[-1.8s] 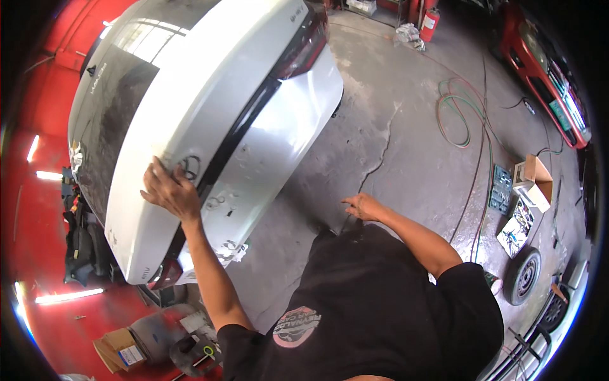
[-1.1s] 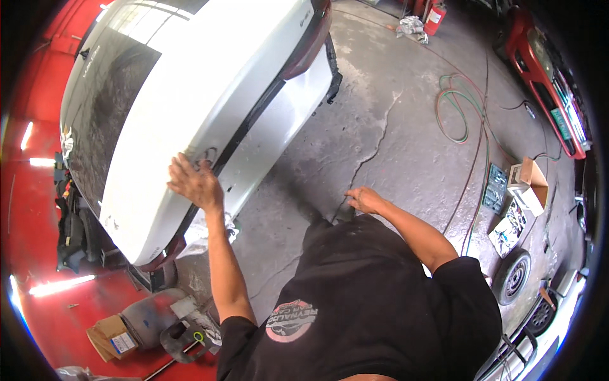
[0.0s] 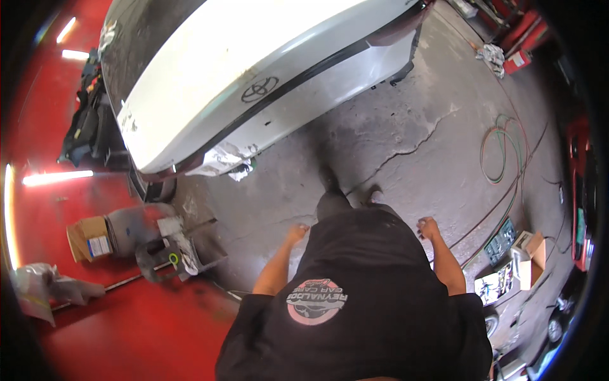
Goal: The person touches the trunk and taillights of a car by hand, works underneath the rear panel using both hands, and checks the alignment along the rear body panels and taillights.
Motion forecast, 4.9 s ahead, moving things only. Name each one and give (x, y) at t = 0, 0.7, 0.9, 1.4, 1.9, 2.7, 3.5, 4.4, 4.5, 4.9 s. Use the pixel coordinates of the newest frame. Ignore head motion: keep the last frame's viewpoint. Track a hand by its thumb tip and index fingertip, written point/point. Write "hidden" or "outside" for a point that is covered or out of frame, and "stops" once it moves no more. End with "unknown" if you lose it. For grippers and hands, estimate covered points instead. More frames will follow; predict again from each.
left hand: (309, 228)/(305, 230) (429, 227)/(434, 208) (468, 262)/(481, 233) (440, 283)/(451, 247) (399, 321)/(414, 278) (386, 329)/(408, 283) (228, 169)/(224, 161) (205, 163)/(202, 154) (200, 166)/(194, 160) (182, 173)/(170, 160)
right hand: (417, 223)/(418, 220) (404, 202)/(403, 195) (398, 200)/(396, 192) (385, 202)/(384, 193) (383, 182)/(383, 171) (382, 184)/(380, 173) (358, 216)/(360, 204) (336, 242)/(341, 233) (336, 241)/(341, 232) (331, 255)/(337, 248)

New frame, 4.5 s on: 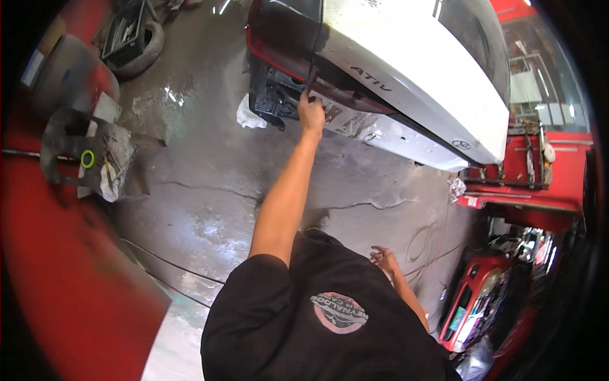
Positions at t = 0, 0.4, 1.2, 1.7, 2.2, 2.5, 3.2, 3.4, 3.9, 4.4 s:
left hand: (319, 99)/(310, 83) (310, 85)/(317, 59) (307, 88)/(300, 56) (301, 93)/(308, 59) (288, 74)/(306, 67) (344, 33)/(362, 38) (365, 51)/(382, 62) (371, 50)/(386, 62) (341, 71)/(352, 80) (342, 67)/(355, 75)
right hand: (371, 254)/(371, 248) (352, 264)/(352, 259) (365, 246)/(363, 242) (362, 249)/(360, 247) (330, 246)/(329, 245) (270, 231)/(271, 231) (165, 184)/(171, 188) (145, 165)/(147, 166) (189, 90)/(190, 97) (179, 66)/(180, 72)

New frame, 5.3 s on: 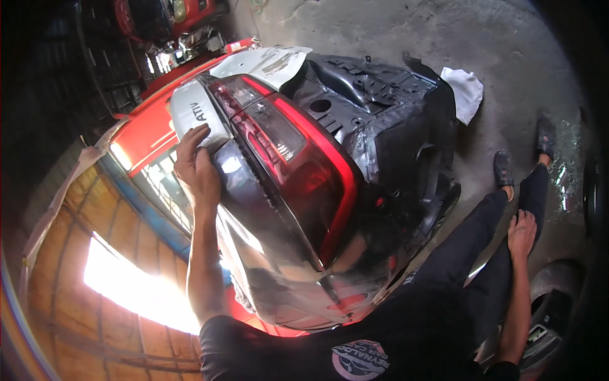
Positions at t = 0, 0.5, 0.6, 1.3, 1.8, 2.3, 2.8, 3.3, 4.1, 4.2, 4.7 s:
left hand: (200, 150)/(208, 129) (193, 149)/(189, 126) (202, 142)/(198, 122) (172, 121)/(178, 108) (166, 129)/(173, 114) (174, 129)/(188, 114) (181, 130)/(196, 118) (181, 130)/(189, 112) (189, 131)/(200, 113) (189, 130)/(200, 115) (195, 131)/(200, 119)
right hand: (517, 217)/(523, 210) (516, 215)/(521, 210) (516, 216)/(521, 210) (518, 212)/(522, 206) (516, 210)/(520, 204) (520, 205)/(524, 200) (517, 193)/(522, 188) stops

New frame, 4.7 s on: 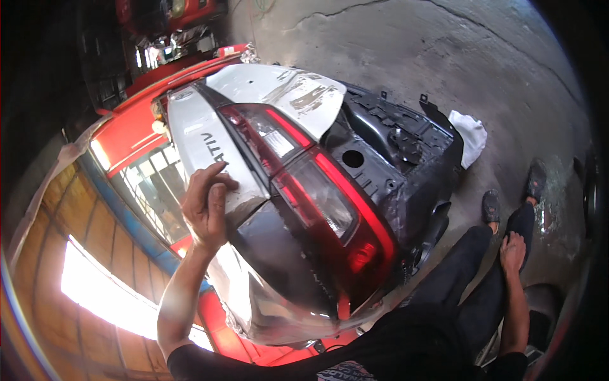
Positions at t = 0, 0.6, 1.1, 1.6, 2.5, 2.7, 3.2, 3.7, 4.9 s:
left hand: (219, 183)/(223, 165) (202, 184)/(214, 170) (231, 190)/(236, 176) (228, 202)/(235, 188) (213, 180)/(228, 165) (212, 180)/(226, 165) (229, 185)/(234, 176) (229, 187)/(234, 178) (234, 181)/(229, 170)
right hand: (509, 238)/(513, 233) (510, 241)/(513, 240) (513, 229)/(517, 225) (517, 215)/(521, 209) (523, 235)/(525, 232) (526, 240)/(528, 236) (519, 242)/(521, 237) (515, 246)/(517, 240) unknown

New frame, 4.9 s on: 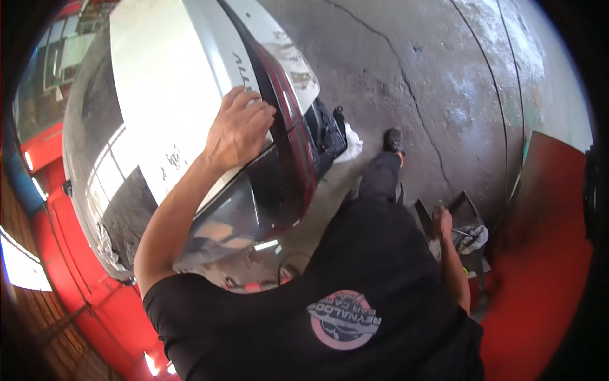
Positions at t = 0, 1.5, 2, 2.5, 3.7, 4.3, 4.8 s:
left hand: (266, 122)/(271, 114) (326, 153)/(297, 178) (324, 149)/(307, 183) outside/(306, 10) (293, 9)/(293, 13) stops
right hand: (434, 213)/(436, 209) outside outside outside outside outside outside

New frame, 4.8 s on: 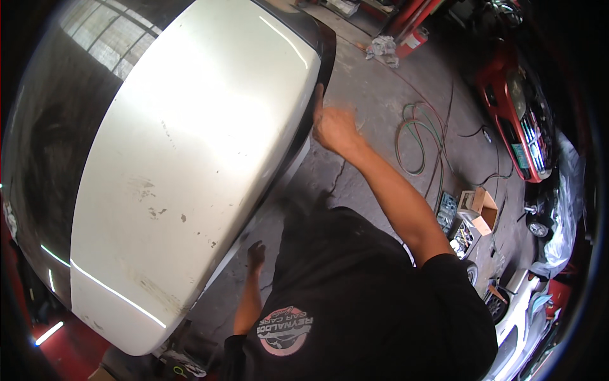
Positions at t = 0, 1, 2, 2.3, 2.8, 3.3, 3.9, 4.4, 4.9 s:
left hand: (263, 246)/(263, 243) (350, 101)/(336, 79) (337, 115)/(319, 123) (375, 121)/(374, 131) (368, 54)/(367, 57) (331, 31)/(333, 39) (303, 24)/(309, 31) stops
right hand: (324, 121)/(326, 83) (381, 99)/(363, 85) (347, 78)/(332, 86) (343, 56)/(337, 68) (329, 49)/(333, 62) (321, 23)/(328, 33) (275, 9)/(275, 25) stops

